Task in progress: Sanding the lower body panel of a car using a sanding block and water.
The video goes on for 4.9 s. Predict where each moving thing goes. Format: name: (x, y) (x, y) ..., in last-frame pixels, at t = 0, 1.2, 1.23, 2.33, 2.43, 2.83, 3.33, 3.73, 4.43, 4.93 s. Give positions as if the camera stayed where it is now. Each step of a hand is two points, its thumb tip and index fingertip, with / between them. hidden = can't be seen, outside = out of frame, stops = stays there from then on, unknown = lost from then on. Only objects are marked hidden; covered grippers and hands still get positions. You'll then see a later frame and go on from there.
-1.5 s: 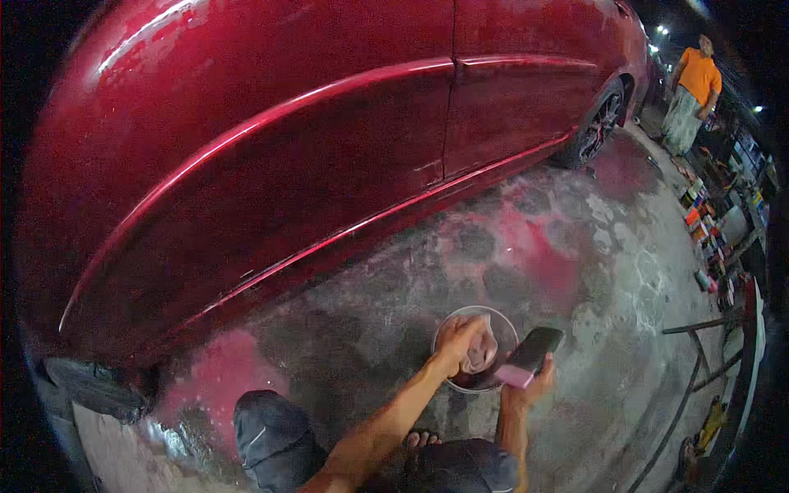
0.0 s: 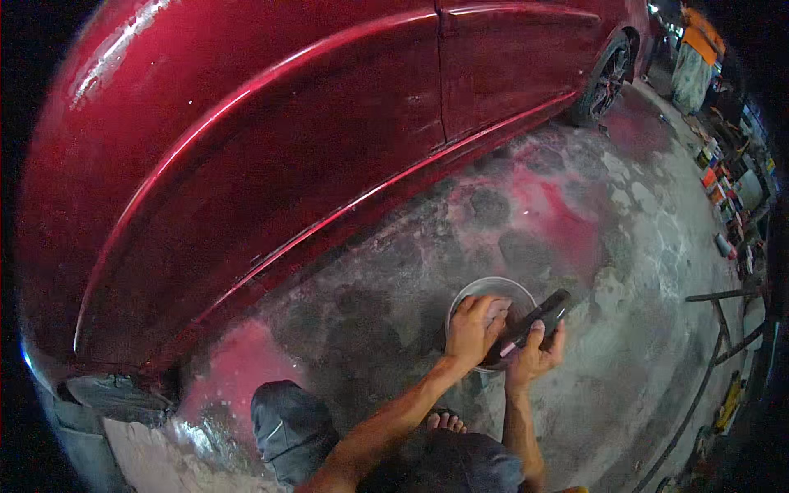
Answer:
pale pink wet rag: (496, 314) (507, 310) (508, 311) (451, 154) (445, 154) (396, 183) (237, 296) (390, 199) (234, 311) (263, 289)
pink sanding block with dark sandpaper: (535, 323) (559, 325) (557, 326) (474, 261) (469, 260) (473, 260) (474, 253) (477, 259) (336, 233) (352, 223)
left hand: (504, 315)/(501, 299) (519, 307)/(512, 295) (518, 303)/(512, 293) (460, 183)/(475, 173) (456, 182)/(465, 172) (399, 213)/(403, 203) (249, 313)/(255, 294) (402, 221)/(402, 205) (249, 311)/(243, 299) (273, 287)/(271, 277)
right hand: (538, 323)/(549, 313) (554, 326)/(564, 323) (551, 328)/(564, 325) (490, 251)/(482, 252) (486, 251)/(480, 254) (489, 250)/(481, 252) (490, 241)/(482, 240) (494, 241)/(482, 237) (337, 220)/(362, 213) (362, 208)/(385, 204)

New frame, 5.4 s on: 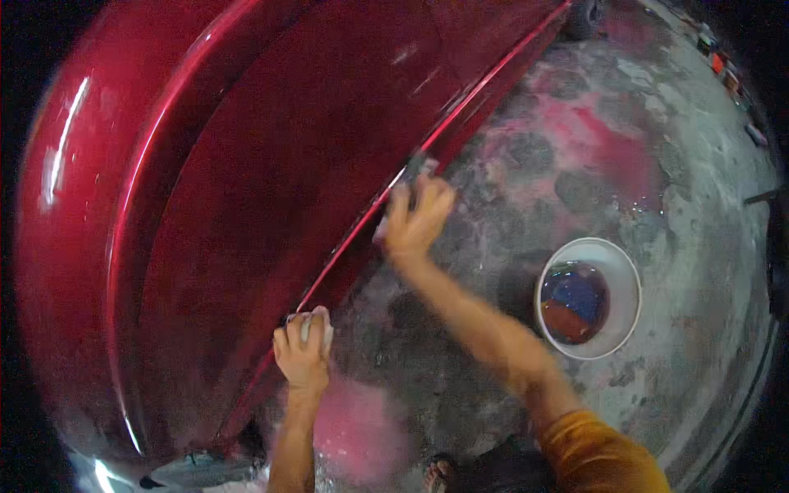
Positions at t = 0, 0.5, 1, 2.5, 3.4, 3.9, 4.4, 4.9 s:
pale pink wet rag: (312, 328) (316, 328) (322, 317) (241, 424) (249, 408) (291, 433) (230, 434) (242, 408)
pink sanding block with dark sandpaper: (407, 194) (431, 158) (444, 151) (386, 236) (284, 344) (257, 389) (253, 398) (248, 394)
left hand: (330, 328)/(322, 312) (333, 331)/(325, 311) (342, 319)/(336, 298) (239, 421)/(234, 421) (243, 419)/(245, 416) (277, 433)/(282, 426) (225, 440)/(229, 435) (241, 430)/(249, 427)
right hand: (406, 183)/(426, 170) (427, 153)/(449, 141) (436, 143)/(452, 136) (375, 224)/(385, 227) (279, 351)/(289, 329) (268, 391)/(252, 394) (264, 402)/(249, 401) (266, 407)/(251, 404)

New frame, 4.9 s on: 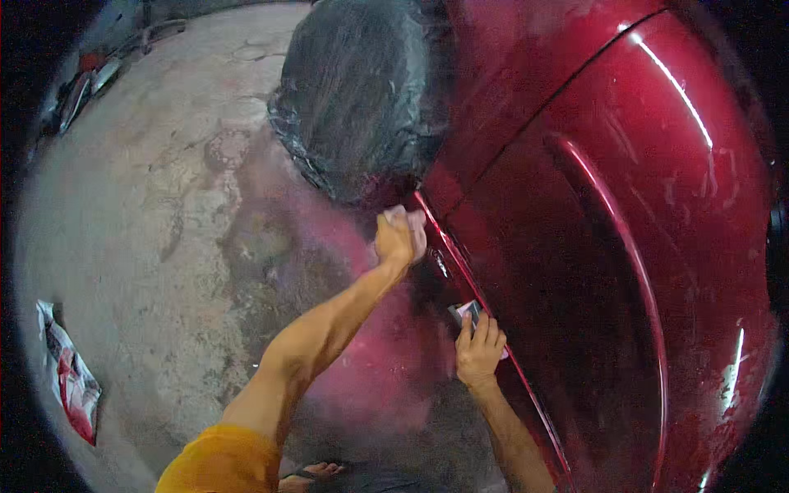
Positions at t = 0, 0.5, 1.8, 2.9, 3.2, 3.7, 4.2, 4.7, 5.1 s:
pale pink wet rag: (407, 229) (371, 355) (338, 276) (420, 270) (412, 256) (420, 277) (454, 332) (443, 293) (431, 284)
pink sanding block with dark sandpaper: (476, 323) (405, 219) (470, 324) (470, 333) (474, 349) (475, 353) (495, 377) (514, 433) (496, 470)
left hand: (373, 207)/(367, 211) (368, 336)/(375, 335) (332, 249)/(337, 245) (418, 246)/(416, 245) (409, 240)/(408, 237) (414, 258)/(410, 257) (452, 315)/(454, 316) (418, 281)/(416, 281) (424, 276)/(420, 276)
right hand: (448, 329)/(455, 309) (394, 239)/(402, 214) (442, 320)/(455, 302) (454, 341)/(464, 323) (457, 354)/(464, 336) (454, 355)/(459, 335) (488, 384)/(495, 369) (501, 427)/(520, 417) (512, 470)/(505, 463)

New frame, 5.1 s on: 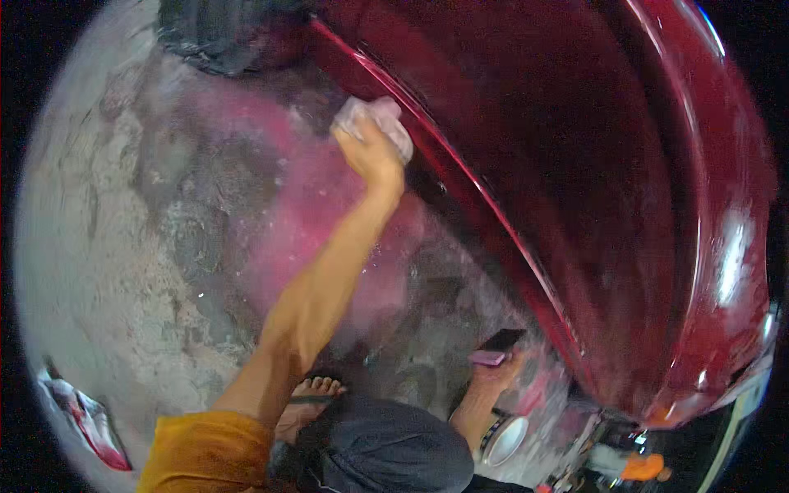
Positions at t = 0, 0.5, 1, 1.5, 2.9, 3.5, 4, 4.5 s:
pale pink wet rag: (375, 126) (442, 214) (483, 214) (464, 189) (434, 167) (483, 220) (521, 281) (511, 268)
pink sanding block with dark sandpaper: (498, 346) (485, 359) (469, 364) (465, 373) (472, 426) (440, 414) (451, 416) (514, 338)
left hand: (363, 117)/(362, 121) (431, 193)/(431, 194) (498, 214)/(474, 188) (470, 188)/(466, 177) (441, 154)/(433, 137) (496, 225)/(478, 191) (522, 287)/(524, 264) (504, 271)/(525, 273)
right hand: (515, 345)/(506, 336) (508, 361)/(497, 349) (492, 367)/(482, 351) (488, 377)/(479, 365) (492, 417)/(481, 413) (450, 412)/(439, 393) (464, 415)/(458, 390) (534, 338)/(527, 332)

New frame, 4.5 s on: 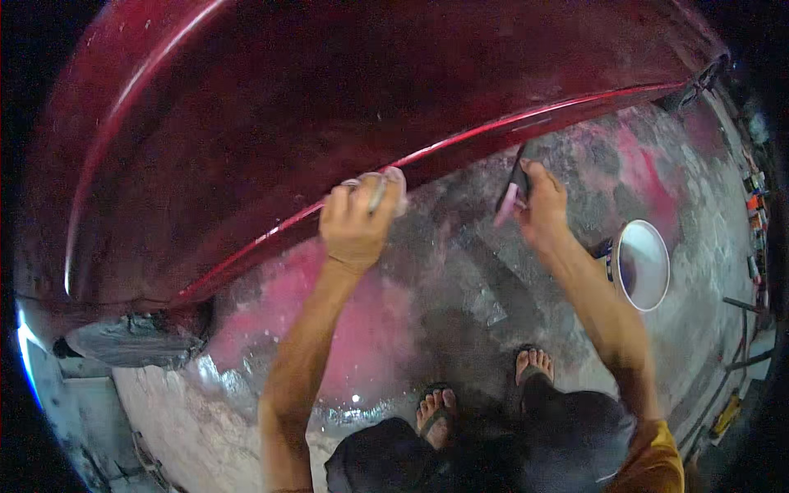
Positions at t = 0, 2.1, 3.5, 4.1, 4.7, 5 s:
pale pink wet rag: (380, 191) (597, 103) (481, 128) (398, 180) (351, 207) (321, 214)
pink sanding block with dark sandpaper: (513, 187) (597, 99) (511, 132) (418, 184) (417, 183) (452, 164)
left hand: (388, 196)/(388, 177) (588, 104)/(593, 98) (473, 132)/(478, 122) (397, 191)/(401, 177) (351, 210)/(345, 207) (323, 219)/(316, 211)
right hand: (523, 163)/(519, 163) (583, 97)/(596, 101) (490, 133)/(519, 131) (414, 192)/(437, 165) (410, 195)/(428, 170) (439, 179)/(430, 161)

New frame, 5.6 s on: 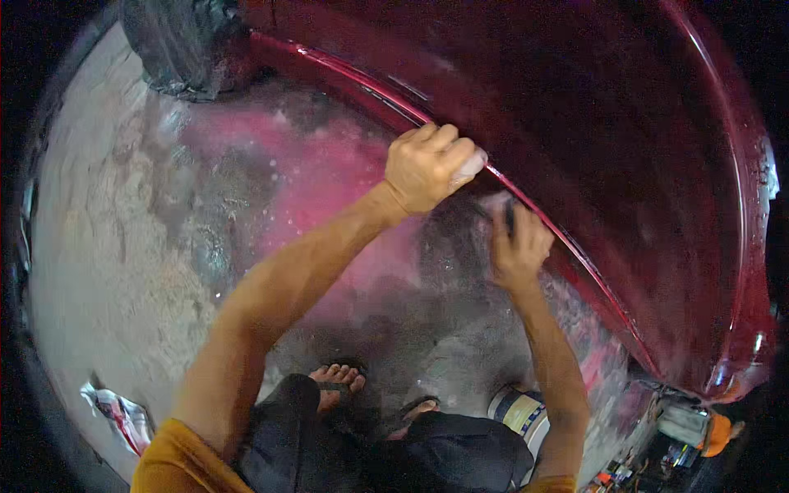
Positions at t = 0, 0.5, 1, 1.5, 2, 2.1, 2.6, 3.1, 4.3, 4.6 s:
pale pink wet rag: (470, 161) (407, 122) (340, 83) (302, 71) (301, 72) (268, 75) (276, 76) (267, 64) (288, 69) (298, 91)
pink sanding block with dark sandpaper: (507, 214) (465, 182) (408, 137) (370, 112) (371, 117) (368, 127) (344, 103) (352, 106) (379, 122) (374, 122)
left hand: (476, 166)/(466, 155) (408, 115)/(397, 112) (325, 65)/(319, 68) (283, 59)/(285, 60) (282, 58)/(286, 54) (266, 58)/(271, 56) (264, 58)/(273, 61) (249, 49)/(255, 60) (267, 55)/(264, 64) (279, 76)/(283, 81)
right hand: (497, 226)/(498, 205) (453, 197)/(452, 171) (387, 147)/(386, 123) (348, 125)/(350, 99) (348, 128)/(345, 106) (364, 138)/(360, 112) (332, 121)/(329, 94) (343, 117)/(336, 94) (373, 138)/(360, 111) (375, 140)/(364, 113)

